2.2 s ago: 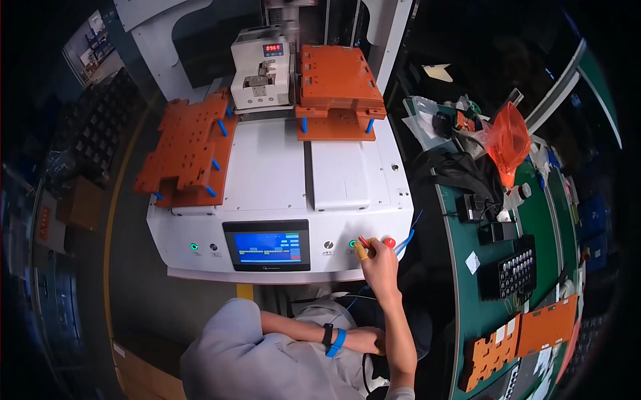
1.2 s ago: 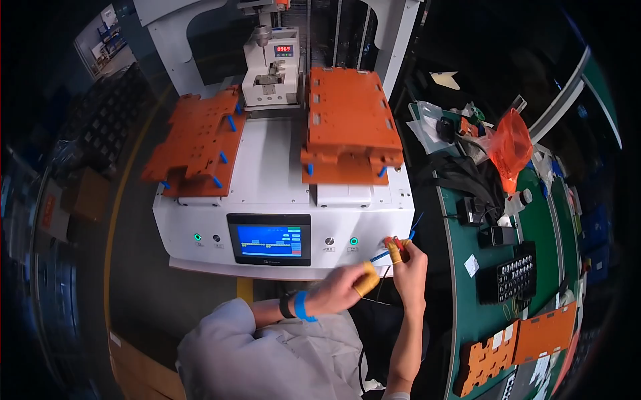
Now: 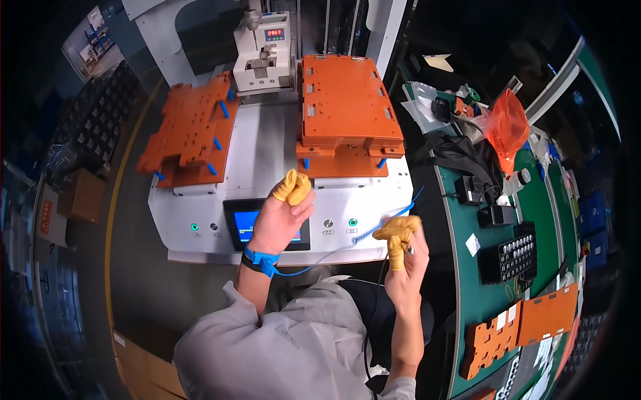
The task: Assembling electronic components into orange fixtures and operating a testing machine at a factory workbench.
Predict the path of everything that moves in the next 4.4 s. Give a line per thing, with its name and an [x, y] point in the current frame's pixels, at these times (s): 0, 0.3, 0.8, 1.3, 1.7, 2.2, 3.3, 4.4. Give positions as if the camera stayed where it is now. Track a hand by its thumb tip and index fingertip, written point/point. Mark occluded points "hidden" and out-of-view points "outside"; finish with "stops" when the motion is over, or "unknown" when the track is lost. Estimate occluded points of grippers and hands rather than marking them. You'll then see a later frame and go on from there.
red pen-shaped screwdriver: [403, 245] [410, 265] [380, 254] [401, 242] [397, 241] [395, 240] [394, 243] [465, 306]
left hand: [285, 173]/[300, 183] [302, 187]/[314, 202] [319, 207]/[323, 217] [328, 220]/[334, 215] [349, 234]/[348, 224] [355, 236]/[353, 223] [348, 228]/[347, 218] [411, 295]/[407, 284]
right hand: [385, 236]/[378, 231] [408, 262]/[399, 239] [379, 265]/[378, 247] [426, 243]/[403, 234] [424, 241]/[401, 233] [417, 232]/[399, 227] [420, 244]/[398, 232] [485, 335]/[468, 313]

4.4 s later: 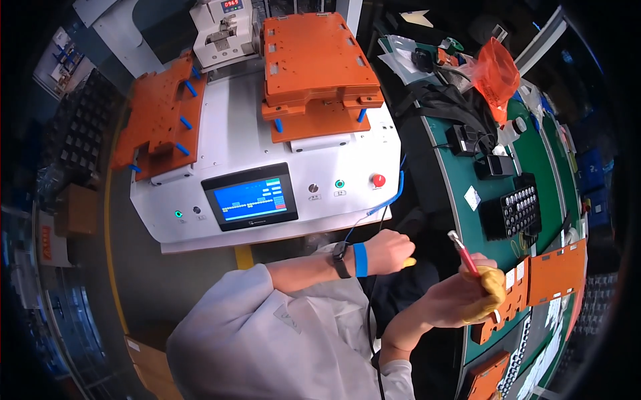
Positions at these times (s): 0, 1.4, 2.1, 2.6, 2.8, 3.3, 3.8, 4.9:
red pen-shaped screwdriver: [472, 268] hidden hidden hidden hidden hidden hidden [239, 131]
closed orange fixture: [487, 377] [487, 377] [487, 377] [487, 377] [487, 377] [477, 384] [484, 379] [541, 230]
left hand: [412, 258]/[407, 246] [394, 278]/[395, 273] [509, 272]/[514, 260] [514, 261]/[509, 252] [518, 271]/[519, 259] [462, 378]/[495, 364] [475, 371]/[482, 366] [504, 262]/[512, 235]
right hand: [497, 301]/[476, 276] [362, 279]/[359, 266] [485, 310]/[492, 310] [487, 324]/[498, 324] [484, 398]/outside outside outside [518, 337]/[528, 323]

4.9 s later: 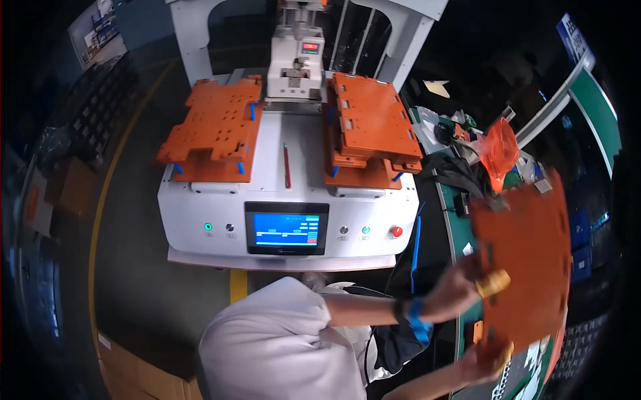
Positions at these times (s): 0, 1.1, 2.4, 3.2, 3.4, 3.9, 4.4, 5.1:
closed orange fixture: [521, 265] [197, 104] [237, 86] stops
left hand: [496, 285]/[501, 268] [191, 146]/[149, 145] [192, 179]/[155, 184] [214, 246]/[198, 237] [211, 245]/[196, 236] [214, 241]/[193, 234] [218, 245]/[195, 238] [223, 246]/[201, 238]
right hand: [504, 354]/[512, 344] [209, 119]/[202, 117] [323, 124]/[341, 104] [343, 144]/[350, 131] [352, 163]/[361, 137] [363, 165]/[365, 133] [366, 169]/[367, 144] [346, 224]/[344, 208]

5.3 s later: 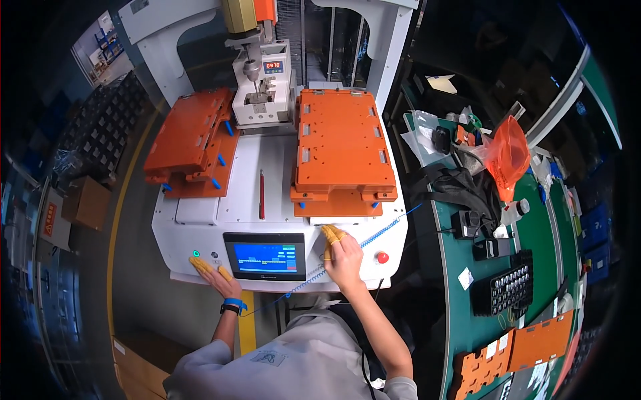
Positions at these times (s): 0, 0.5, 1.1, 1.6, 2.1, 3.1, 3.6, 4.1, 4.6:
red pen-shaped screwdriver: [261, 195] [261, 195] [262, 190] [265, 202] [264, 270] [282, 272] [280, 274] [291, 269] [288, 270]
right hand: [331, 248]/[327, 232] [330, 248]/[329, 229] [262, 216]/[267, 202] [269, 222]/[271, 204] [281, 290]/[267, 272] [293, 291]/[292, 287] [289, 293]/[291, 290] [299, 290]/[297, 280] [299, 290]/[296, 281]

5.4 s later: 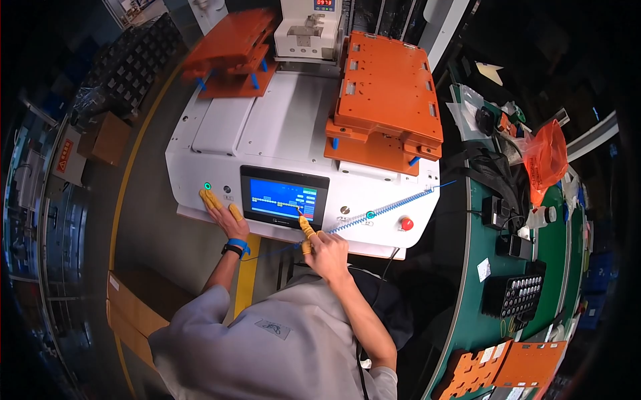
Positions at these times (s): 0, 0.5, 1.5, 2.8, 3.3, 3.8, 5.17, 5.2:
red pen-shaped screwdriver: [302, 218] [301, 219] [296, 215] [290, 127] [290, 127] [290, 127] hidden hidden
white circuit board with lenses: [486, 355] [486, 355] [486, 355] [486, 355] [486, 355] [487, 342] outside outside
left hand: [232, 203]/[207, 191] [232, 203]/[208, 191] [232, 203]/[208, 191] [224, 193]/[205, 181] [432, 305]/[446, 295] [463, 352]/[480, 337] [460, 349]/[468, 341] [460, 349]/[468, 341]
right hand: [308, 244]/[310, 238] [306, 245]/[308, 239] [302, 239]/[299, 227] [263, 248]/[267, 239] [427, 378]/[434, 372] [487, 337]/[485, 351] outside outside

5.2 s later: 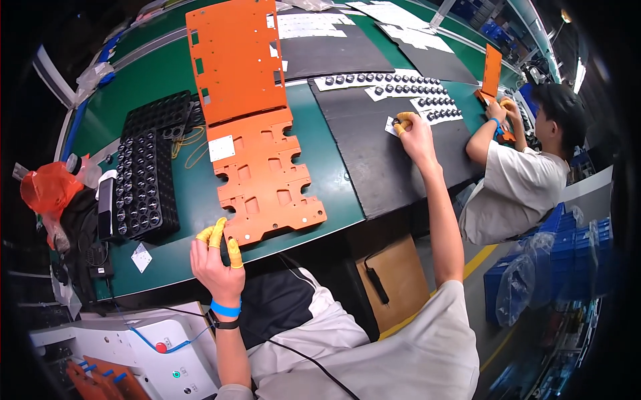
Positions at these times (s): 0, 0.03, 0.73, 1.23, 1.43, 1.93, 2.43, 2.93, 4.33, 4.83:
white circuit board with lenses: [395, 126] [394, 125] [370, 95] [370, 93] [372, 93] [375, 92] [374, 91] [372, 89] hidden [373, 90]
white circuit board with lenses: [221, 148] [221, 148] [221, 148] [221, 148] [221, 148] [221, 148] [221, 148] [221, 148] [332, 101] [366, 108]
right hand: [397, 125]/[401, 116] [396, 124]/[399, 115] [371, 94]/[378, 87] [367, 92]/[374, 81] [368, 94]/[375, 83] [385, 89]/[392, 82] [379, 92]/[385, 85] [371, 89]/[374, 80] [337, 93]/[339, 102] [366, 107]/[373, 100]

